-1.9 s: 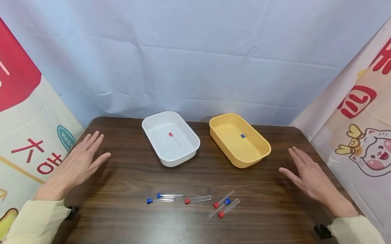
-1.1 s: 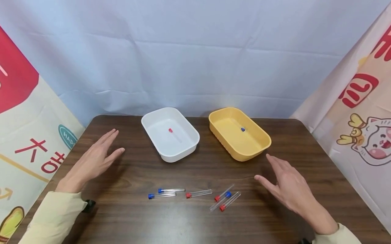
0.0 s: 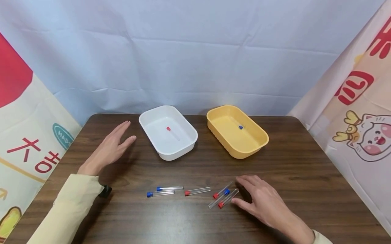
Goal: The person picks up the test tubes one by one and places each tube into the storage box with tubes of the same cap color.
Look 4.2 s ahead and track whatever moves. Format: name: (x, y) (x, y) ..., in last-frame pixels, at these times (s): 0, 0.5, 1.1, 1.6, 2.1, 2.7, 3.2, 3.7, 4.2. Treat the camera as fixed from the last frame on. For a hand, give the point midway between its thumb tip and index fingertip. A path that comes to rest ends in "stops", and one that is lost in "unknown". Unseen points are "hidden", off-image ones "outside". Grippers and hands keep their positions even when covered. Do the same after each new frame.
white plastic storage box: (168, 133) (168, 133) (168, 133) (168, 133) (168, 133) (165, 135) (162, 137) (158, 139) (155, 142)
red-capped clear test tube: (229, 198) (229, 198) (229, 198) (229, 199) (230, 200) (232, 204) (235, 205) stops
left hand: (137, 129) (144, 123) (147, 118) (150, 118) (150, 118) (146, 121) (143, 124) (138, 129) (135, 132)
right hand: (238, 189) (237, 194) (238, 195) (237, 195) (237, 198) (240, 203) (244, 207) stops

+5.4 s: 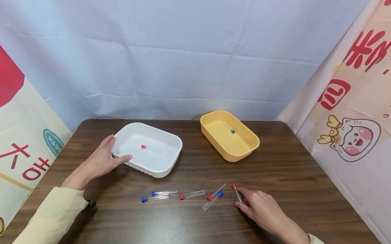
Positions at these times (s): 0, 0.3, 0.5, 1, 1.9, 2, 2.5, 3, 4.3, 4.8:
white plastic storage box: (147, 150) (147, 150) (147, 151) (146, 151) (150, 152) (151, 152) (153, 152) (154, 154) stops
red-capped clear test tube: (238, 197) (238, 196) (238, 195) (240, 197) (239, 197) (239, 197) (239, 197) (239, 197) (243, 195) (243, 189)
left hand: (128, 146) (127, 147) (127, 148) (127, 150) (130, 154) (131, 155) (132, 157) (133, 163) (134, 157) (135, 157)
right hand: (241, 198) (240, 196) (239, 196) (242, 196) (240, 196) (240, 196) (240, 196) (241, 197) (244, 194) (244, 189)

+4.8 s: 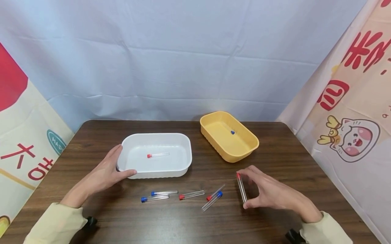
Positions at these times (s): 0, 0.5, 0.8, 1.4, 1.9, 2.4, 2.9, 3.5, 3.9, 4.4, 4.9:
red-capped clear test tube: (242, 189) (237, 178) (233, 172) (227, 163) (215, 153) (201, 145) (189, 145) (175, 145) (171, 147) (170, 148) (162, 150)
right hand: (243, 189) (236, 177) (233, 173) (228, 165) (217, 155) (203, 147) (191, 146) (178, 147) (174, 148) (173, 150) (165, 153)

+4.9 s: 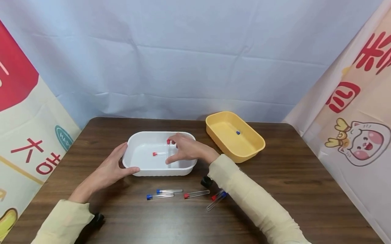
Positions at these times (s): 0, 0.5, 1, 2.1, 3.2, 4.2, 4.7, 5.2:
red-capped clear test tube: (168, 149) (156, 150) (151, 152) (143, 155) stops
right hand: (171, 151) (160, 153) (154, 155) (168, 144) (207, 147) (234, 160) (236, 169) (233, 178)

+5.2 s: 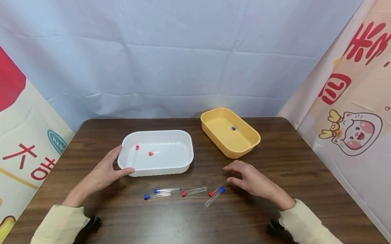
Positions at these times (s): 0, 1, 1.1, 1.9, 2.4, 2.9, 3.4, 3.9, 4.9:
red-capped clear test tube: (219, 188) (219, 189) (219, 189) (219, 185) (220, 181) (220, 180) (219, 178) stops
right hand: (230, 174) (226, 182) (226, 182) (228, 182) (231, 182) (231, 181) (230, 181) (228, 180) (226, 172)

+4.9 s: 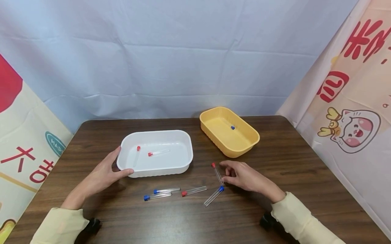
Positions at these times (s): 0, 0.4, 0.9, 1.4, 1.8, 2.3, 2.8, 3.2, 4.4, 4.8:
red-capped clear test tube: (218, 175) (221, 175) (221, 175) (219, 175) (219, 175) (219, 175) (219, 175) (220, 172) (203, 156) (195, 148)
right hand: (225, 172) (226, 173) (224, 174) (223, 174) (223, 173) (222, 173) (222, 174) (222, 172) (206, 157) (198, 148)

